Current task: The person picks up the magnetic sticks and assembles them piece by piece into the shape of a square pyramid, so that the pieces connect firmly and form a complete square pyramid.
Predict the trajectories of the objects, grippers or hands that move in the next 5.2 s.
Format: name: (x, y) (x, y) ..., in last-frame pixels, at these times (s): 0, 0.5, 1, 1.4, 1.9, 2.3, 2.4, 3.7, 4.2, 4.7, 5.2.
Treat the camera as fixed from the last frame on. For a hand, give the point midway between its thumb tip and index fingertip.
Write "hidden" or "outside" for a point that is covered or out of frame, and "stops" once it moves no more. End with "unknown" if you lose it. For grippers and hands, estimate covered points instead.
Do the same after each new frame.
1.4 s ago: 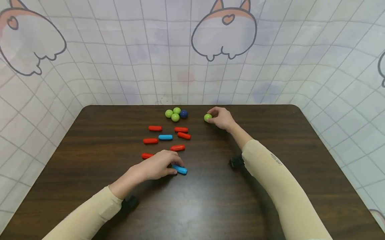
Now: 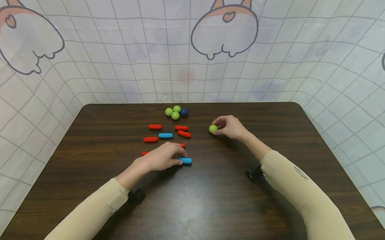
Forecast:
light green magnetic ball: (213, 129) (215, 133) (216, 137) (215, 140) (213, 141) (214, 141) (215, 141) (218, 139) stops
light blue magnetic stick: (185, 161) (188, 154) (193, 146) (198, 144) (202, 143) (203, 142) (204, 142) (206, 139) stops
left hand: (185, 159) (188, 153) (193, 146) (198, 143) (201, 142) (201, 140) (201, 140) (175, 121) (177, 116) stops
right hand: (212, 129) (213, 132) (214, 137) (213, 139) (211, 141) (212, 141) (213, 141) (215, 138) stops

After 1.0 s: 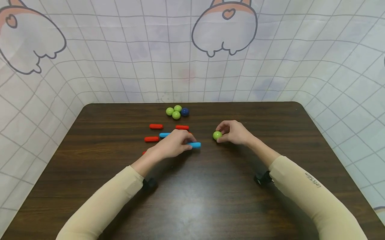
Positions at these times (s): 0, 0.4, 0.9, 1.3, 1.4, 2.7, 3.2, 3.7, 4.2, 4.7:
light blue magnetic stick: (194, 145) (199, 142) (203, 142) (204, 140) (205, 140) (207, 138) stops
left hand: (194, 144) (199, 142) (202, 141) (202, 139) (202, 138) (175, 120) (177, 115) (178, 116) stops

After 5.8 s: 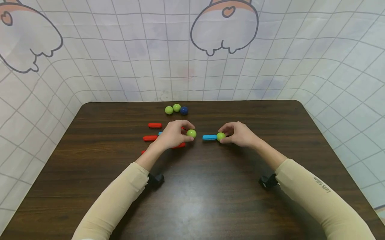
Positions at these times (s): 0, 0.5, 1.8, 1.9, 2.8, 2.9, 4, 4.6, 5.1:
light green magnetic ball: (221, 137) (219, 138) (218, 141) (219, 141) (226, 145) (227, 146) (223, 152) (220, 154) (218, 155)
light blue magnetic stick: (209, 137) (208, 139) (206, 140) (207, 140) (213, 141) (214, 141) (217, 141) (216, 143) (215, 143)
light green magnetic ball: (191, 134) (194, 139) (195, 140) (195, 140) (202, 139) (203, 138) (213, 133) stops
red magnetic stick: (181, 145) (181, 145) (181, 145) (181, 145) (181, 145) (181, 145) (180, 144) (186, 140) (194, 136)
left hand: (193, 134) (197, 139) (197, 140) (197, 140) (184, 137) (184, 139) (181, 145) (186, 139) (195, 136)
right hand: (218, 137) (216, 138) (205, 136) (205, 137) (212, 139) stops

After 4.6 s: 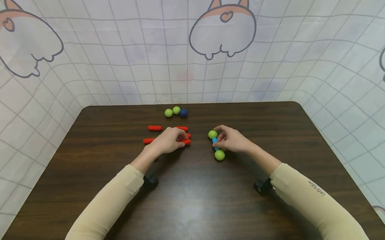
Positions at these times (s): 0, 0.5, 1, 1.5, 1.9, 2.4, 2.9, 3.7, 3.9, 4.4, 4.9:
red magnetic stick: (185, 142) (193, 138) (200, 137) (201, 137) (202, 137) (202, 137) (202, 137) (202, 138) (202, 139) stops
left hand: (186, 141) (195, 138) (201, 137) (202, 136) (201, 136) (186, 126) (172, 116) (169, 111) (170, 111) (171, 112) (173, 114)

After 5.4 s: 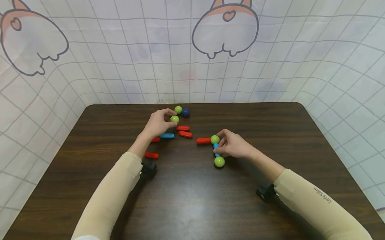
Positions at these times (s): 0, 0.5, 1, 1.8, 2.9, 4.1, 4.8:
light green magnetic ball: (220, 162) (219, 162) (218, 162) (216, 162) (216, 162) (219, 167) (209, 166)
light blue magnetic stick: (217, 150) (216, 150) (216, 150) (214, 150) (214, 151) (220, 155) (218, 158)
light green magnetic ball: (215, 140) (214, 139) (214, 139) (212, 140) (211, 140) hidden (225, 150)
red magnetic stick: (203, 141) (204, 141) (203, 141) (200, 140) (200, 141) (209, 143) (215, 142)
light green magnetic ball: (174, 120) (178, 129) (182, 137) (189, 141) (189, 141) (197, 141) (206, 135)
left hand: (177, 119) (180, 128) (185, 138) (190, 141) (191, 141) (176, 134) (187, 133)
right hand: (214, 143) (214, 143) (214, 143) (211, 143) (204, 137) (213, 142) (216, 139)

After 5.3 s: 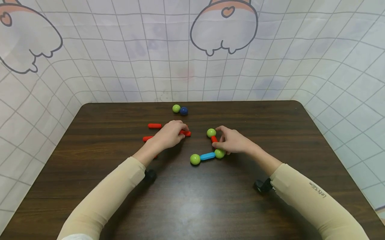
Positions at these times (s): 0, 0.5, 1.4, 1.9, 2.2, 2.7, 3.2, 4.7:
red magnetic stick: (185, 133) (186, 137) (195, 136) (198, 135) stops
left hand: (186, 133) (187, 137) (196, 135) (200, 134) (200, 134) (201, 134) (195, 130) (176, 110)

